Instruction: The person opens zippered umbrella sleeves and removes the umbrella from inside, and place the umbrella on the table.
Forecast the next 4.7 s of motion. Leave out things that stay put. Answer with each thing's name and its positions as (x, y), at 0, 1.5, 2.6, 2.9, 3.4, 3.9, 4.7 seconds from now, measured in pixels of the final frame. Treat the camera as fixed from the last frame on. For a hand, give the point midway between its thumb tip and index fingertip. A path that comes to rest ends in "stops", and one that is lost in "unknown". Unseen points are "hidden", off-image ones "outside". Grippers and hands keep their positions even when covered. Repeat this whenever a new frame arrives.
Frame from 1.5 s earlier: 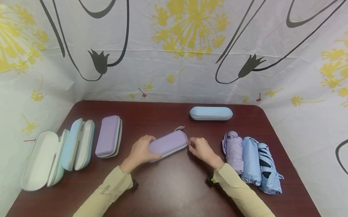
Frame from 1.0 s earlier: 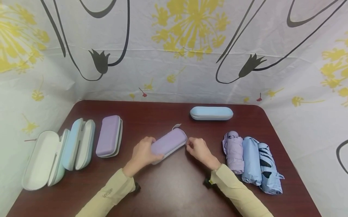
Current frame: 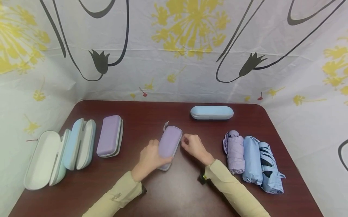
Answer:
left hand: (168, 152) (163, 135) (171, 129) (171, 129) (170, 129) (163, 131) (161, 132)
right hand: (186, 143) (183, 149) (184, 155) (184, 159) (185, 162) (187, 156) (190, 165)

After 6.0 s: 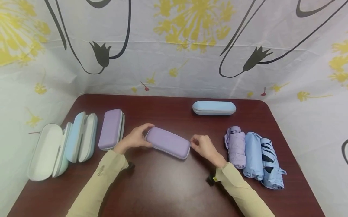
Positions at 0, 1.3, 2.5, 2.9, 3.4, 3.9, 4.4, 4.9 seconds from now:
right hand: (194, 143) (197, 146) (195, 152) (191, 153) (183, 154) (169, 155) (167, 155) (181, 137)

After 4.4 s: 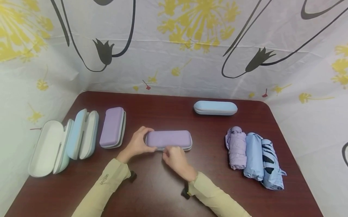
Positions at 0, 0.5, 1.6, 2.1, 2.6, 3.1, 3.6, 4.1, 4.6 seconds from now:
left hand: (158, 140) (155, 140) (165, 125) (173, 123) (169, 134) (172, 138) (165, 137) (162, 139) (162, 140)
right hand: (168, 154) (182, 137) (187, 152) (182, 157) (187, 142) (183, 138) (180, 137) (176, 139) (175, 136)

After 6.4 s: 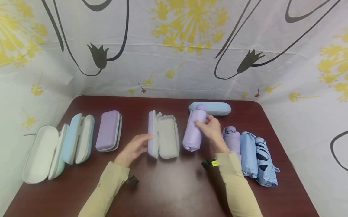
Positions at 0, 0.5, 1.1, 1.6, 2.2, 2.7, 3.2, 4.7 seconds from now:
purple zippered umbrella case: (163, 136) (147, 121) (136, 116) (134, 116) stops
folded purple umbrella: (195, 128) (234, 139) (244, 143) (246, 144) stops
light blue zippered umbrella case: (210, 108) (210, 108) (210, 108) (210, 108) (210, 108) (210, 108) (211, 108) (196, 114)
left hand: (157, 137) (141, 121) (135, 113) (135, 116) (138, 112) (168, 106) (180, 107) (179, 112)
right hand: (202, 120) (240, 128) (248, 137) (250, 135) (246, 132) (231, 114) (232, 107) (214, 110)

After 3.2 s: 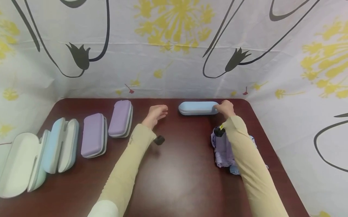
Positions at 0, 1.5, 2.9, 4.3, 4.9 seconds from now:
light blue zippered umbrella case: (200, 108) (186, 114) (163, 133) (162, 144) (163, 146)
left hand: (169, 107) (168, 113) (142, 132) (151, 141) (152, 143)
right hand: (221, 106) (203, 110) (182, 128) (184, 136) (181, 138)

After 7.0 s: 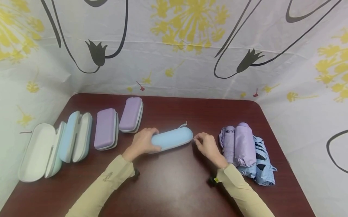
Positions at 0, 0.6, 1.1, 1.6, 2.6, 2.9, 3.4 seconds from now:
light blue zippered umbrella case: (171, 139) (170, 140) (167, 142) (170, 144) stops
left hand: (163, 142) (164, 143) (166, 146) (171, 146) (176, 124) (175, 124) (173, 124)
right hand: (198, 139) (193, 138) (186, 133) (184, 134) (183, 132) (183, 133) (184, 141)

